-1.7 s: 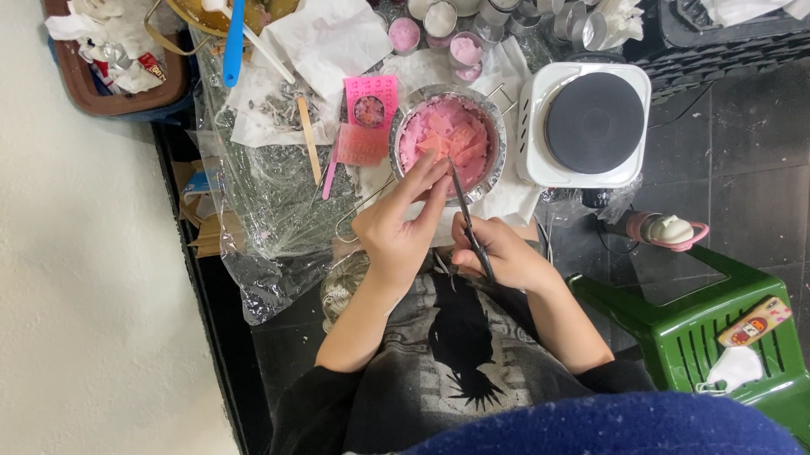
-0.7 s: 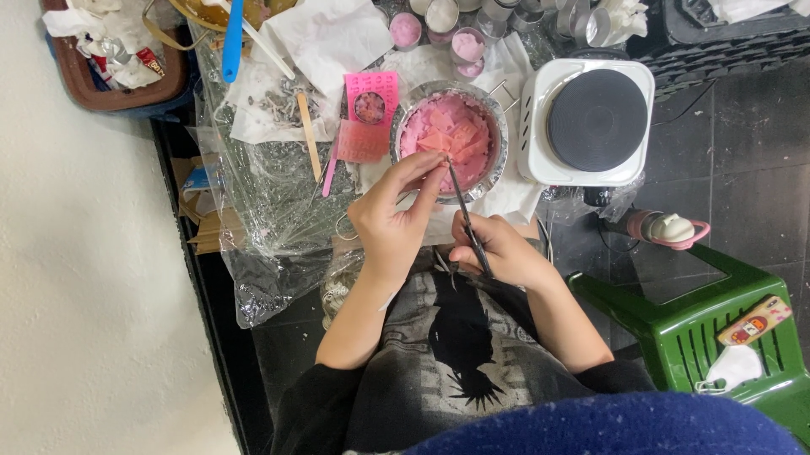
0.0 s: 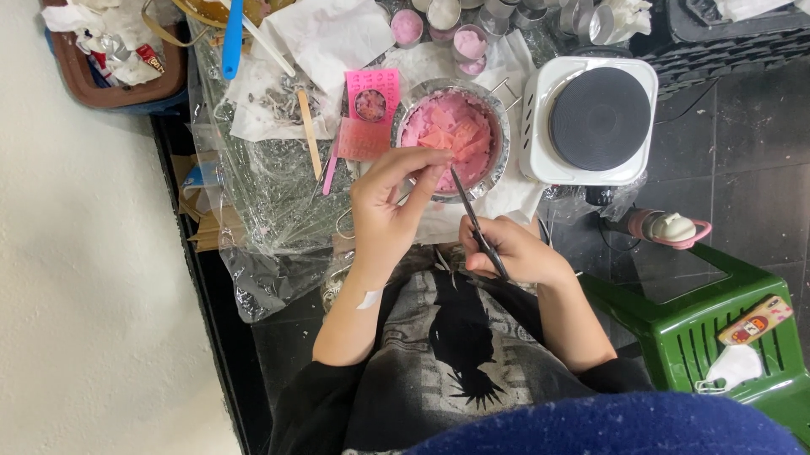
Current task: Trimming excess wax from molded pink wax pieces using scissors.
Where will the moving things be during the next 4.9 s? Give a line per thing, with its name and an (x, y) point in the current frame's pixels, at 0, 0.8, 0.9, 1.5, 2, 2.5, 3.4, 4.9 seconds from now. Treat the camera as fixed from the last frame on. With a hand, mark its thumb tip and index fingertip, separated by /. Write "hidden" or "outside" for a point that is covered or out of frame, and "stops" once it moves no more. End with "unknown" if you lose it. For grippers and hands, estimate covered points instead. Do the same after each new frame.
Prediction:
black-handled scissors: (473, 220) (475, 221) (475, 217) (480, 203) (477, 206) (485, 209) (476, 212) (470, 232)
pale pink molded wax sheet: (364, 139) (364, 139) (364, 139) (364, 139) (364, 139) (364, 139) (347, 148) (408, 175)
tiny pink wax piece: (449, 163) (450, 168) (450, 165) (365, 115) hidden hidden hidden hidden
left hand: (438, 171)/(444, 155) (437, 173)/(436, 159) (436, 173)/(437, 160) (359, 119)/(355, 107) (456, 149)/(463, 129) (439, 144)/(446, 135) (349, 160)/(342, 151) (401, 183)/(395, 156)
right hand: (467, 267)/(481, 252) (470, 267)/(482, 253) (472, 264)/(483, 253) (475, 240)/(479, 242) (474, 240)/(476, 246) (497, 242)/(480, 247) (482, 254)/(466, 250) (464, 277)/(478, 263)

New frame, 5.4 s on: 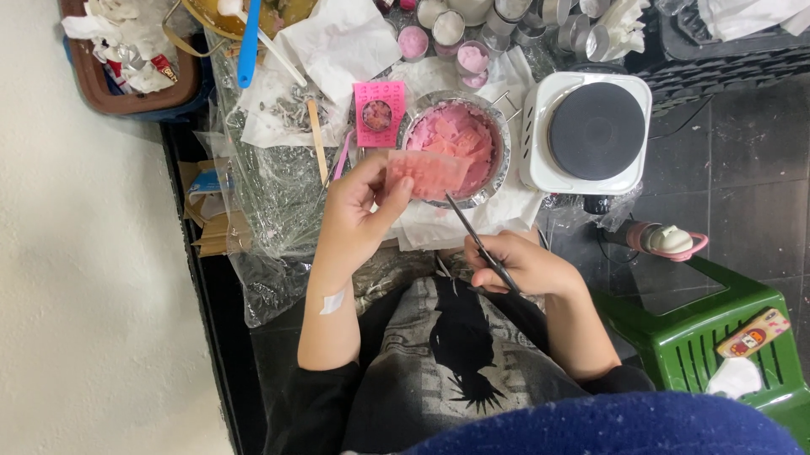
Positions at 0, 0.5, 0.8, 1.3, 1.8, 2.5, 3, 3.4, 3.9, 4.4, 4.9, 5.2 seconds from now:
black-handled scissors: (476, 240) (486, 237) (492, 231) (502, 233) (507, 213) (497, 215) (523, 209) (528, 203) (520, 155) (527, 152) (516, 161) (525, 152)
pale pink molded wax sheet: (427, 174) (447, 162) (453, 161) (463, 172) (482, 141) (471, 160) (469, 173) (468, 166) (476, 162) (486, 161) (476, 174) (467, 181)
left hand: (410, 182)/(410, 170) (437, 166)/(435, 135) (453, 166)/(458, 127) (468, 179)/(495, 145) (473, 163)/(467, 104) (451, 178)/(444, 150) (448, 183)/(455, 167) (443, 174)/(451, 160) (444, 169)/(447, 150) (380, 126)/(369, 121) (436, 176)/(444, 145) (448, 202)/(441, 137)
right hand: (473, 283)/(489, 273) (486, 277)/(503, 268) (498, 272)/(516, 263) (507, 271)/(523, 259) (504, 247)/(521, 244) (497, 251)/(513, 246) (528, 246)/(548, 237) (533, 239)/(544, 233) (490, 185)/(489, 184) (493, 176)/(502, 185) (490, 186)/(495, 192) (490, 174)/(492, 176)

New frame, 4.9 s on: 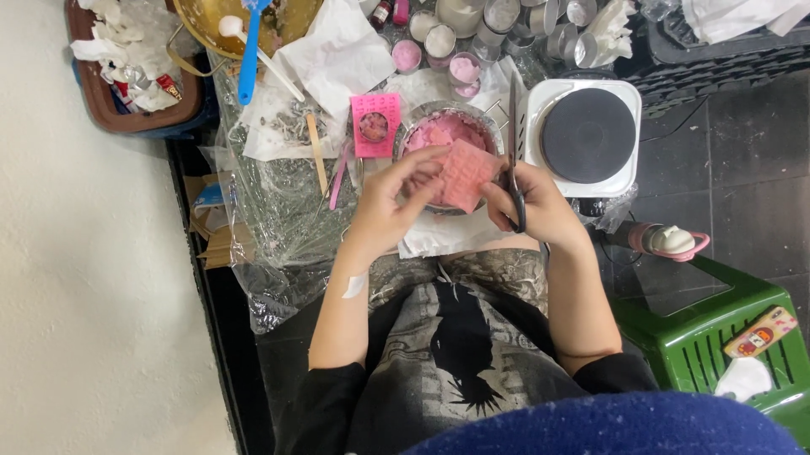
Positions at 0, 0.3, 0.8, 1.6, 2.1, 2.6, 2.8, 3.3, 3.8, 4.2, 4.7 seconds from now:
black-handled scissors: (511, 162) (520, 152) (489, 200) (475, 221) (476, 232) (477, 234) (477, 232) (491, 231) (498, 226) stops
pale pink molded wax sheet: (467, 174) (458, 180) (426, 145) (417, 145) (423, 149) (429, 150) (432, 154) (452, 167) (472, 158) (469, 160) (463, 145)
left hand: (433, 179)/(440, 148) (445, 204)/(436, 141) (417, 176)/(387, 136) (409, 174)/(375, 140) (413, 178)/(382, 131) (421, 178)/(390, 125) (422, 179)/(394, 120) (438, 177)/(439, 121) (444, 167)/(446, 155) (440, 193)/(451, 161) (440, 179)/(440, 154)
right hand: (487, 187)/(492, 193) (486, 176)/(489, 178) (480, 237)/(463, 221) (472, 261)/(478, 261) (472, 270)/(485, 265) (469, 269)/(488, 263) (472, 273)/(490, 263) (493, 270)/(512, 260) (507, 266)/(517, 256) (509, 269)/(504, 262) (508, 266)/(505, 259)

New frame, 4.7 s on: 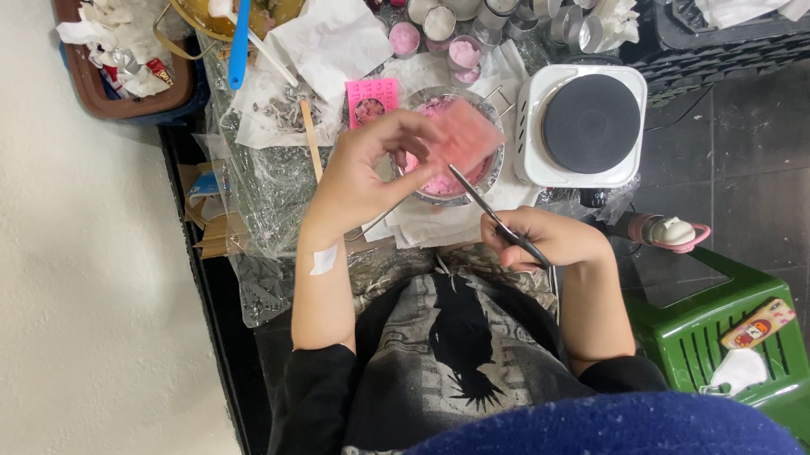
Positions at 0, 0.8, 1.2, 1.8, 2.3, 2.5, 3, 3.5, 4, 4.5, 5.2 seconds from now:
black-handled scissors: (496, 220) (486, 216) (488, 215) (489, 216) (491, 214) (490, 210) (505, 142) (502, 143) (522, 136) (520, 148) (460, 220)
pale pink molded wax sheet: (463, 136) (420, 125) (419, 127) (428, 138) (431, 134) (427, 132) (437, 146) (435, 146) (448, 141) (442, 150) (422, 139)
left hand: (439, 171)/(439, 146) (429, 146)/(398, 123) (428, 150)/(403, 120) (434, 162)/(424, 127) (437, 159)/(434, 134) (432, 154)/(432, 132) (446, 166)/(415, 114) (449, 173)/(443, 160) (370, 116)/(365, 105) (435, 178)/(429, 152) (428, 167)/(416, 137)
right hand: (508, 261)/(505, 253) (474, 259)/(487, 235) (477, 259)/(491, 233) (480, 262)/(496, 236) (480, 254)/(497, 231) (479, 252)/(496, 229) (472, 161)/(469, 170) (465, 162)/(468, 173) (481, 155)/(479, 163) (480, 168)/(481, 165) (442, 256)/(457, 250)

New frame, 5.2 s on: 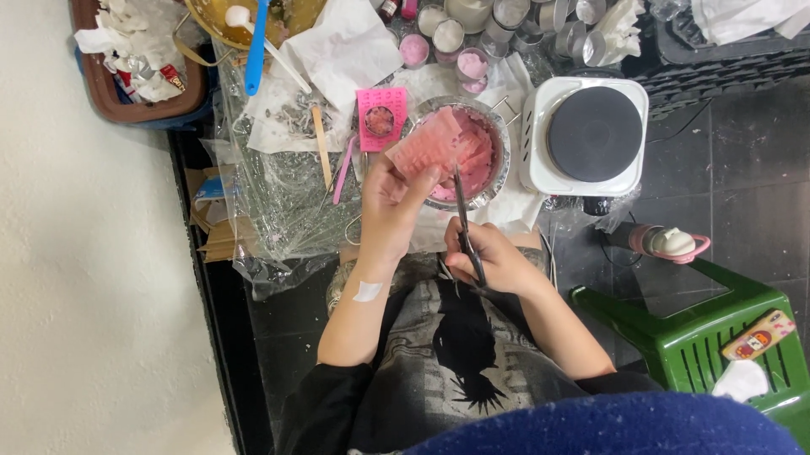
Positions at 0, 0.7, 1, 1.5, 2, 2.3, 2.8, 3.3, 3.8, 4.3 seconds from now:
black-handled scissors: (463, 225) (464, 226) (464, 226) (469, 227) (485, 232) (489, 232) (506, 233) (519, 212) (515, 231) (520, 220)
pale pink molded wax sheet: (427, 145) (430, 144) (435, 145) (441, 149) (448, 159) (451, 166) (452, 182) (460, 155) (469, 178) (474, 158)
left hand: (433, 172)/(421, 144) (438, 170)/(423, 149) (442, 173)/(429, 146) (432, 171)/(427, 154) (436, 175)/(432, 159) (443, 184)/(437, 168) (447, 191)/(436, 175) (461, 167)/(463, 127) (453, 181)/(467, 174) (461, 198)/(469, 170)
right hand: (446, 260)/(460, 255) (443, 258)/(463, 251) (444, 263)/(459, 253) (452, 262)/(474, 254) (479, 273)/(493, 258) (490, 273)/(504, 263) (511, 272)/(530, 259) (523, 248)/(540, 243) (548, 258)/(543, 262) (551, 248)/(551, 253)

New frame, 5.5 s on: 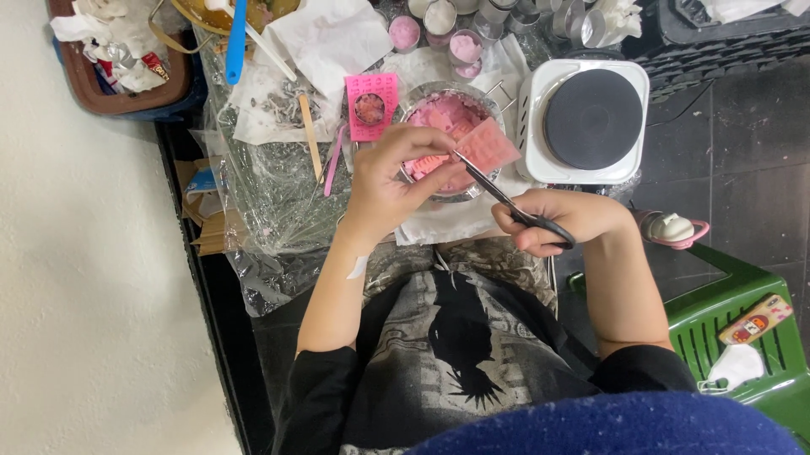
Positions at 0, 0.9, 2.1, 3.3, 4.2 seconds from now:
black-handled scissors: (511, 206) (519, 194) (513, 127) (466, 207) (475, 207)
pale pink molded wax sheet: (483, 149) (474, 153) (463, 152) (423, 117) (440, 131)
left hand: (457, 165)/(447, 140) (455, 157)/(452, 140) (434, 153)/(439, 112) (430, 153)/(421, 118) (435, 170)/(432, 147)
right hand: (525, 242)/(536, 235) (540, 229)/(545, 223) (478, 153)/(479, 157) (452, 246)/(468, 237) (461, 248)/(483, 237)

